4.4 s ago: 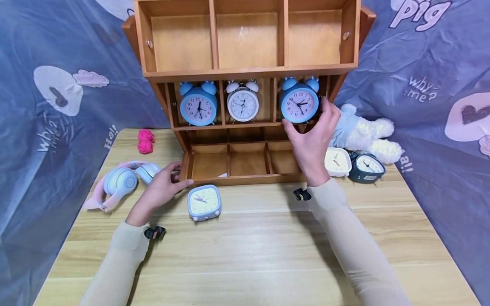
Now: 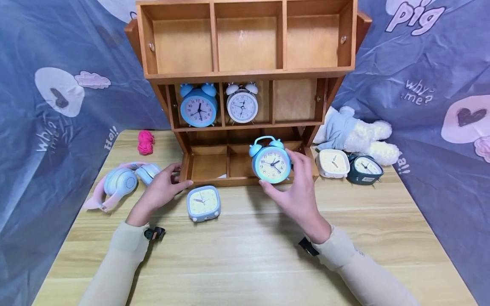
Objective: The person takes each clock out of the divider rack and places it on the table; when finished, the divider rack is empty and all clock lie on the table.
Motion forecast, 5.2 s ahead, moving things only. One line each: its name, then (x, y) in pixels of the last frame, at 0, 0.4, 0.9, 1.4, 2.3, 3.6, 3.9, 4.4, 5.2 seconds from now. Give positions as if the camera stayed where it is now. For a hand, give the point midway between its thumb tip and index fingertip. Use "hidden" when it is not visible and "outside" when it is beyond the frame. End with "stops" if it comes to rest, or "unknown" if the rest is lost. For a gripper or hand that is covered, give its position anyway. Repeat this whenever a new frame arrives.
blue twin-bell alarm clock: (272, 164) (263, 175) (255, 185) (248, 195) (244, 203) stops
right hand: (279, 166) (269, 178) (261, 188) (254, 198) (249, 206) (251, 202) (253, 190) (257, 154) (252, 111)

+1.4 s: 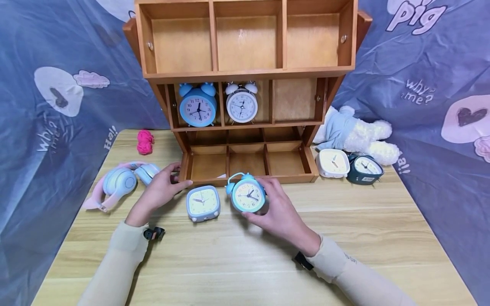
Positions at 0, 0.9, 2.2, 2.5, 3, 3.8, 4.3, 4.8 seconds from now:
blue twin-bell alarm clock: (248, 195) (244, 203) stops
right hand: (253, 198) (249, 206) (250, 202) (253, 190) (257, 154) (251, 111) (248, 105) (245, 103)

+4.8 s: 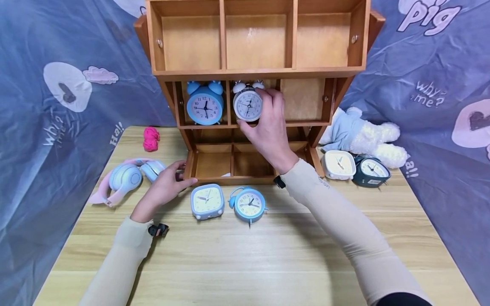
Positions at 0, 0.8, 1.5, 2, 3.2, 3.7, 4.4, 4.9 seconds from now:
white twin-bell alarm clock: (248, 105) (249, 105) (249, 104) (250, 108) (263, 138) (272, 149) (279, 170) (282, 183)
right hand: (252, 102) (253, 102) (253, 103) (255, 107) (268, 139) (278, 151) (286, 172) (288, 185)

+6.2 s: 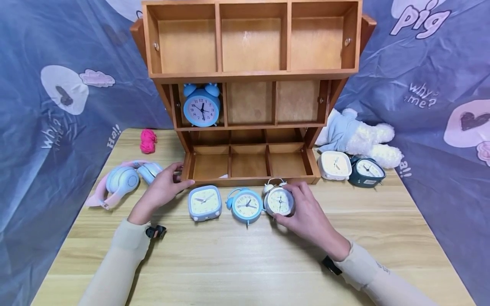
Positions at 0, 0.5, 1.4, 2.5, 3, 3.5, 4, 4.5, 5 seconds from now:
white twin-bell alarm clock: (279, 201) (279, 204) (279, 203) (283, 191) stops
right hand: (285, 204) (283, 206) (283, 204) (282, 196) (268, 184) (241, 161) (215, 127) (201, 106) (194, 101)

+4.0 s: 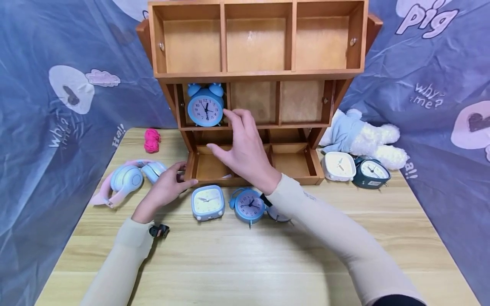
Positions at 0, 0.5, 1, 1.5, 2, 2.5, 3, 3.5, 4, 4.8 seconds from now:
blue twin-bell alarm clock: (205, 109) (205, 109) (204, 108) (205, 108) (204, 108) (203, 108) (200, 113) (206, 124) (216, 135) (244, 153)
right hand: (219, 127) (205, 106) (198, 101) (200, 99) (199, 100) (199, 100) (195, 105) (200, 116) (210, 128) (239, 148)

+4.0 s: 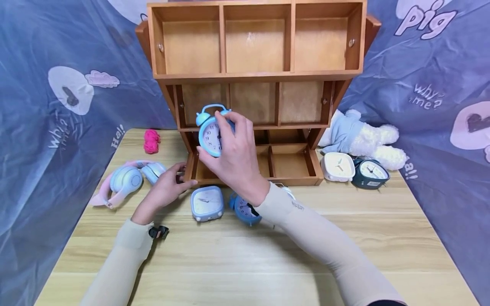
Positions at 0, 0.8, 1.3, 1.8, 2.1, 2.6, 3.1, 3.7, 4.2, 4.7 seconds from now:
blue twin-bell alarm clock: (216, 136) (243, 153) (268, 159) (287, 168) (297, 175) (308, 187) (312, 197) (311, 202) stops
right hand: (209, 129) (238, 148) (265, 154) (287, 162) (299, 170) (310, 183) (315, 196) (312, 201) stops

